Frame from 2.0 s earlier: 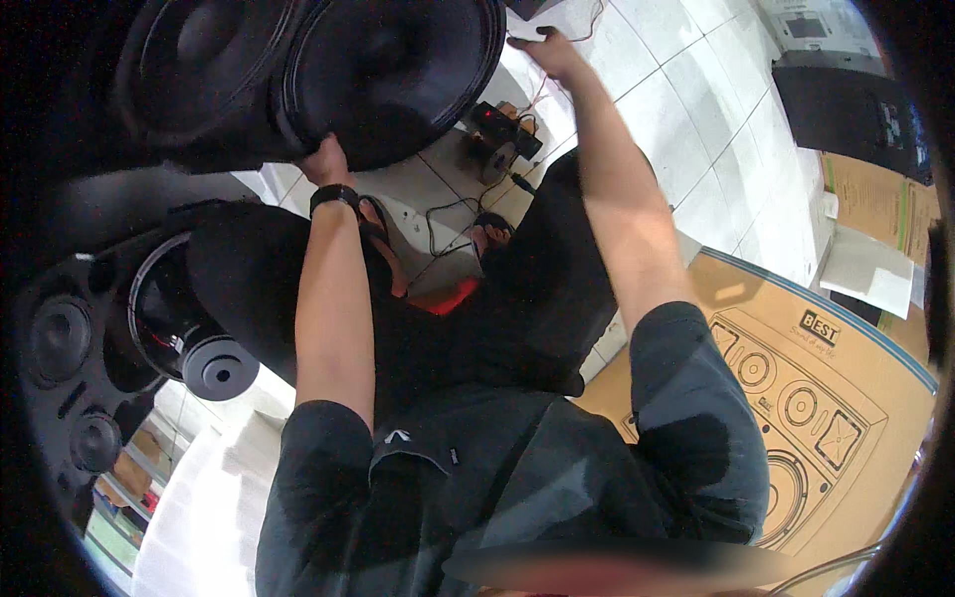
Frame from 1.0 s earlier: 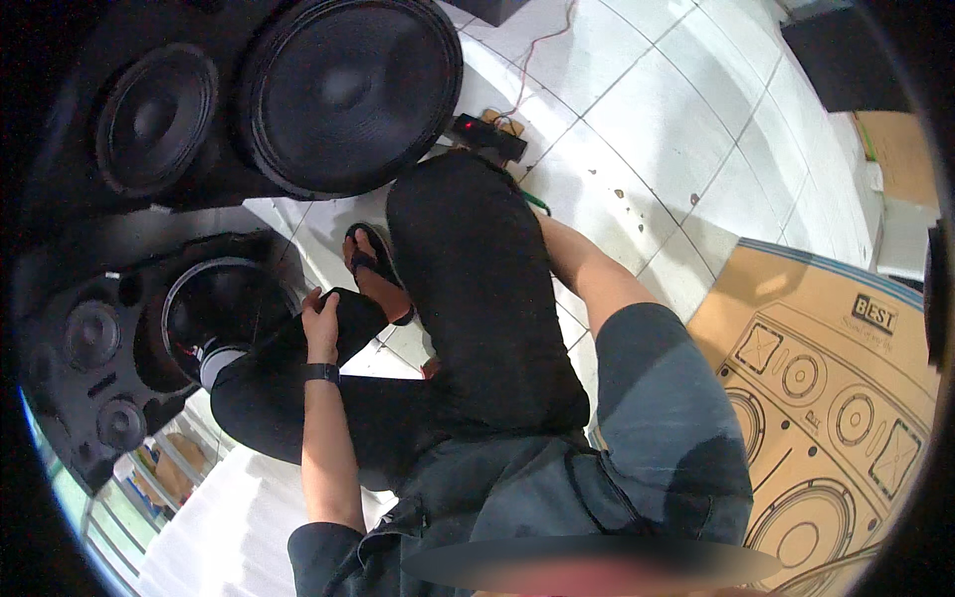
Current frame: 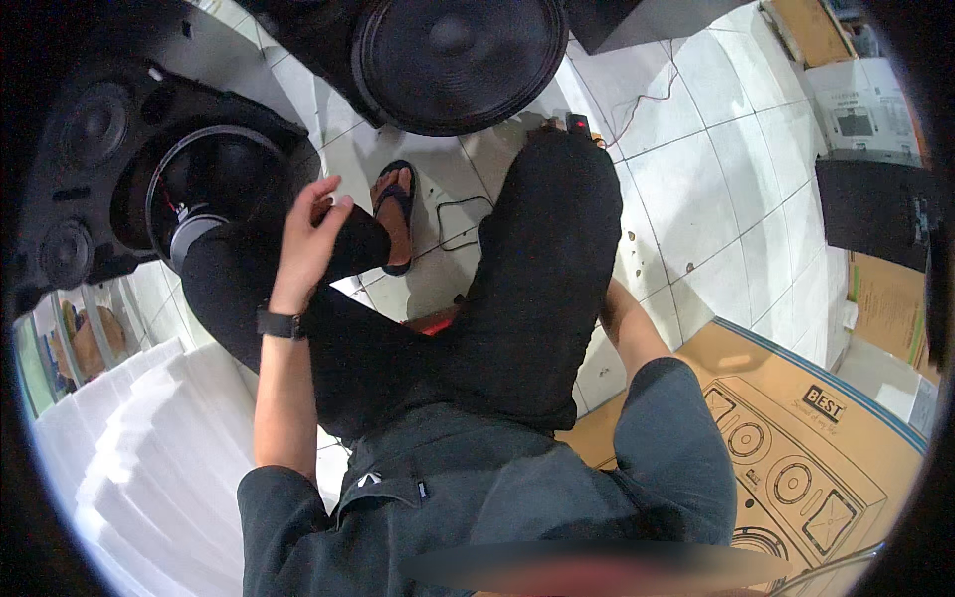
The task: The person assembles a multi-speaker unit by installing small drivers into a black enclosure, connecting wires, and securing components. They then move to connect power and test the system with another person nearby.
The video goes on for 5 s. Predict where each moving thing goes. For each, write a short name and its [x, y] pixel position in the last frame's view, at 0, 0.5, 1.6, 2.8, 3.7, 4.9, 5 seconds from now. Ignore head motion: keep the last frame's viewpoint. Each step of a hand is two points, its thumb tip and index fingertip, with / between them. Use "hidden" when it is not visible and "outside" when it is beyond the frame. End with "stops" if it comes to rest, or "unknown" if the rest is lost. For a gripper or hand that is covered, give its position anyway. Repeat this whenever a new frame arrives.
left hand: [344, 202]/[338, 182] [178, 236]/[178, 211] [380, 143]/[382, 112] [377, 86]/[381, 76] [393, 90]/[403, 78] [392, 105]/[405, 84] [393, 104]/[406, 84]
right hand: [581, 252]/[582, 251] [600, 307]/[601, 305] [587, 346]/[586, 343] [503, 152]/[513, 124] [510, 136]/[509, 130] [504, 136]/[514, 139] [504, 134]/[513, 139]

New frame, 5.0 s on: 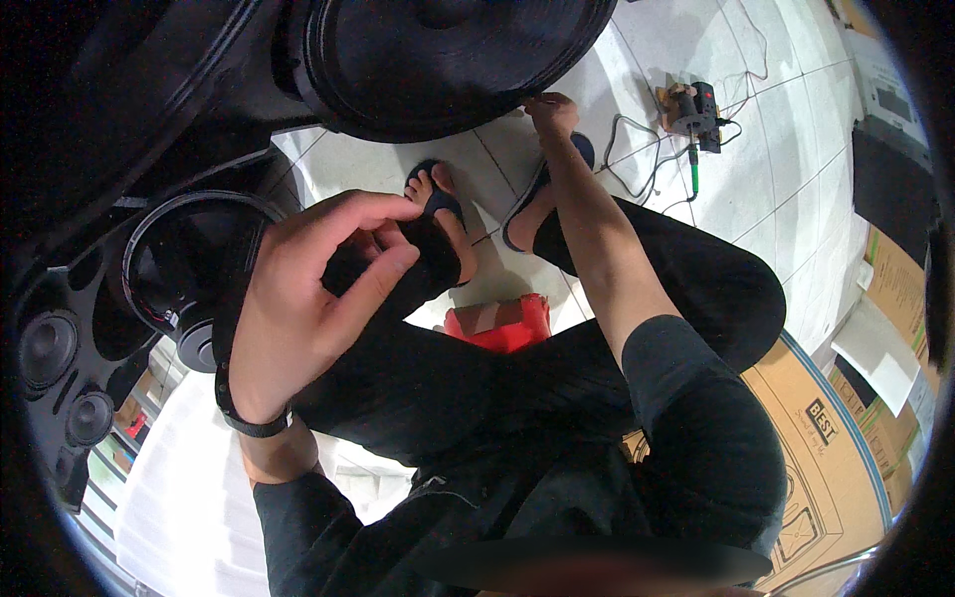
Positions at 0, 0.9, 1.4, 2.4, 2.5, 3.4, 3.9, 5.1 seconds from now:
left hand: [402, 256]/[412, 210] [403, 257]/[411, 217] [405, 261]/[412, 219] [398, 265]/[413, 226] [400, 266]/[410, 225] [397, 264]/[407, 226] [424, 259]/[423, 205] [877, 191]/[871, 172]
right hand: [523, 99]/[533, 100] [534, 103]/[545, 97] [525, 97]/[536, 93] [523, 100]/[538, 103] [524, 97]/[536, 104] [542, 101]/[553, 114] [616, 84]/[628, 78] [729, 366]/[736, 331]

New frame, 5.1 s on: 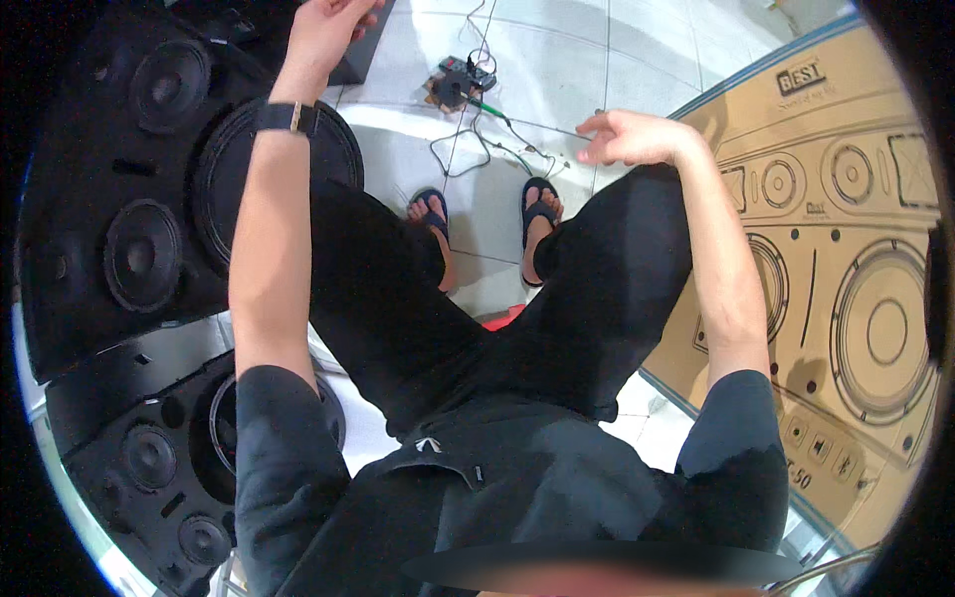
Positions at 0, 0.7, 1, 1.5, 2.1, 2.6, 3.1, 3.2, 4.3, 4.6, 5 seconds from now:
left hand: outside [435, 70]/[439, 67] [435, 84]/[445, 75] [426, 128]/[421, 130] [357, 159]/[346, 228] outside/[454, 74] outside/[506, 69] outside/[500, 62] unknown
right hand: [581, 158]/[582, 137] [610, 160]/[611, 153] [596, 148]/[603, 149] [570, 148]/[587, 157] [777, 169]/[777, 185] [802, 107]/[798, 120] unknown

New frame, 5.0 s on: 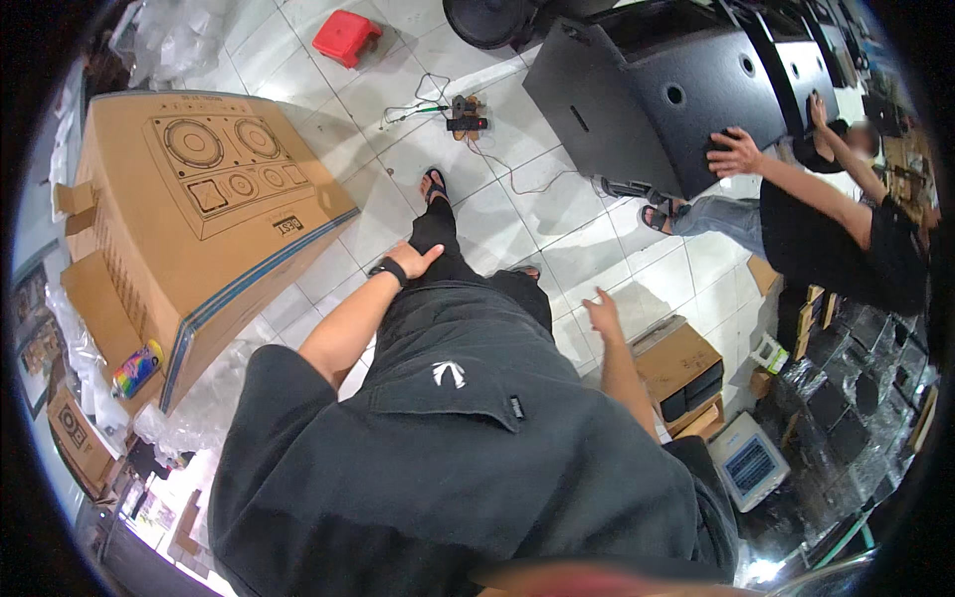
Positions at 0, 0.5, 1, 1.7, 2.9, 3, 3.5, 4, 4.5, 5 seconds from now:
wooden soldering stand with power strip and green iron: [467, 118] [467, 118] [467, 118] [467, 118] [467, 118] [467, 118] [465, 121] [467, 127] [475, 143] [507, 161]
left hand: [443, 247]/[399, 248] [406, 251]/[383, 259] [398, 261]/[368, 261] [395, 252]/[368, 252] [387, 254]/[358, 256] [387, 255]/[358, 256] [445, 157]/[440, 155] [458, 149]/[458, 147] [454, 181]/[454, 180] [456, 203]/[460, 192]
right hand: [582, 302]/[595, 289] [507, 178]/[521, 158] [486, 149]/[487, 130] [485, 140]/[487, 120] [484, 134]/[491, 127] [484, 133]/[490, 127] [476, 98]/[475, 96] [480, 108]/[477, 110] [503, 125]/[498, 116] [553, 140]/[547, 127]

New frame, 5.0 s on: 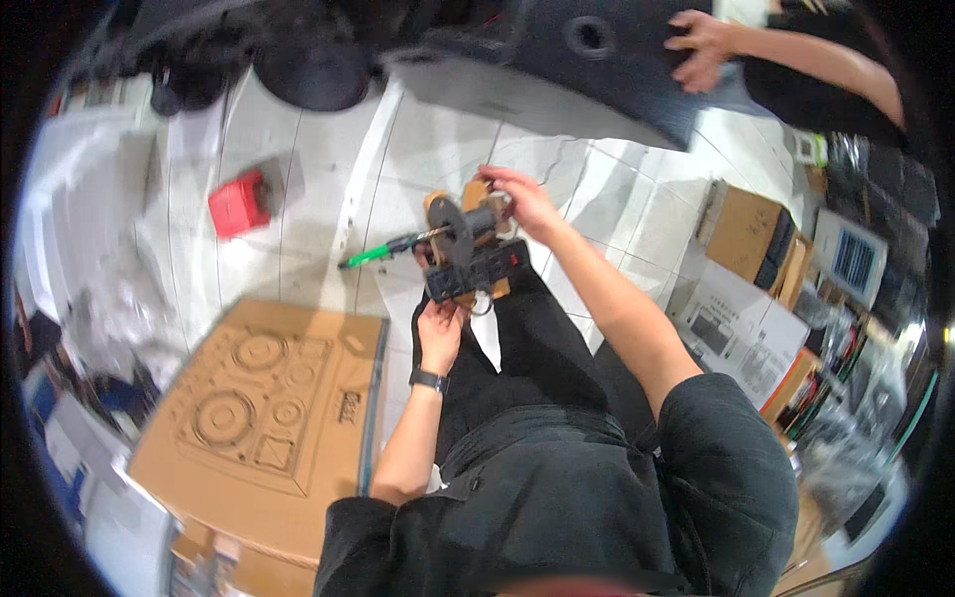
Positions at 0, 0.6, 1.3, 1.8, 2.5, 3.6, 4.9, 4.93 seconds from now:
wooden soldering stand with power strip and green iron: [472, 248] [541, 271] [661, 298] [714, 272] [816, 201] [911, 161] hidden hidden
red and black power cord: [558, 157] hidden hidden hidden hidden [861, 139] hidden hidden
left hand: [460, 312]/[456, 299] [493, 320]/[486, 298] [615, 334]/[608, 317] [672, 308]/[665, 293] [781, 228]/[771, 212] [659, 106]/[647, 107] unknown
right hand: [495, 185]/[477, 171] [514, 345]/[507, 325] [633, 336]/[626, 324] [687, 308]/[682, 300] [788, 237]/[781, 230] [902, 193]/[901, 186] unknown

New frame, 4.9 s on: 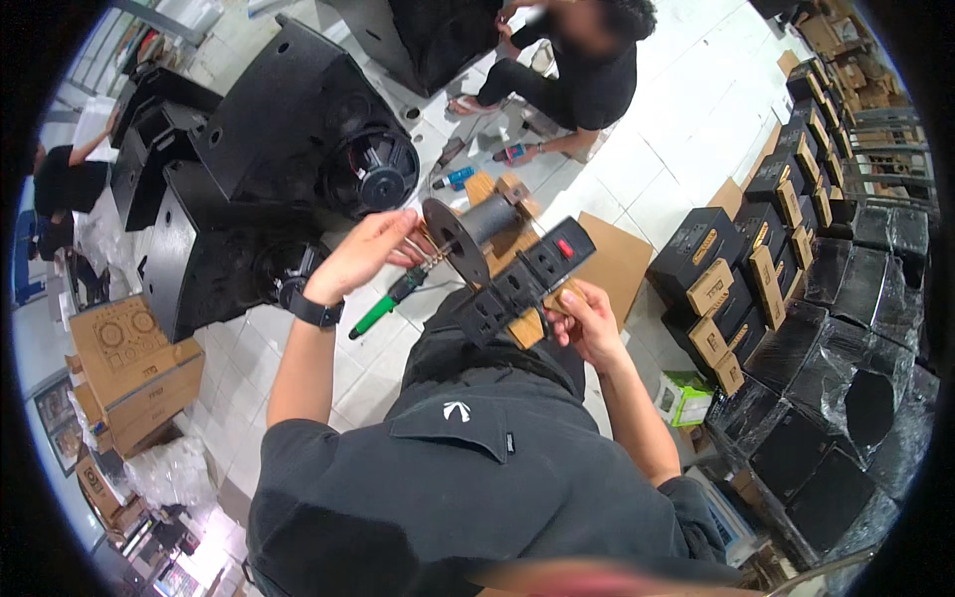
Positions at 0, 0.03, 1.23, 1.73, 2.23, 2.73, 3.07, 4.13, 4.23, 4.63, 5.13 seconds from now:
wooden soldering stand with power strip and green iron: [506, 254] [504, 250] [494, 163] [384, 56] outside hidden hidden hidden hidden outside hidden
red and black power cord: hidden hidden hidden [501, 137] [431, 90] [360, 116] outside hidden hidden outside outside
left hand: [411, 210]/[428, 231] [410, 210]/[424, 232] [436, 293]/[426, 283] [543, 171]/[515, 151] [459, 180]/[459, 189] [332, 159]/[356, 172] [338, 6]/[364, 23] unknown
right hand: [565, 292]/[552, 298] [564, 286]/[551, 294] [557, 140]/[552, 169] outside outside outside outside unknown

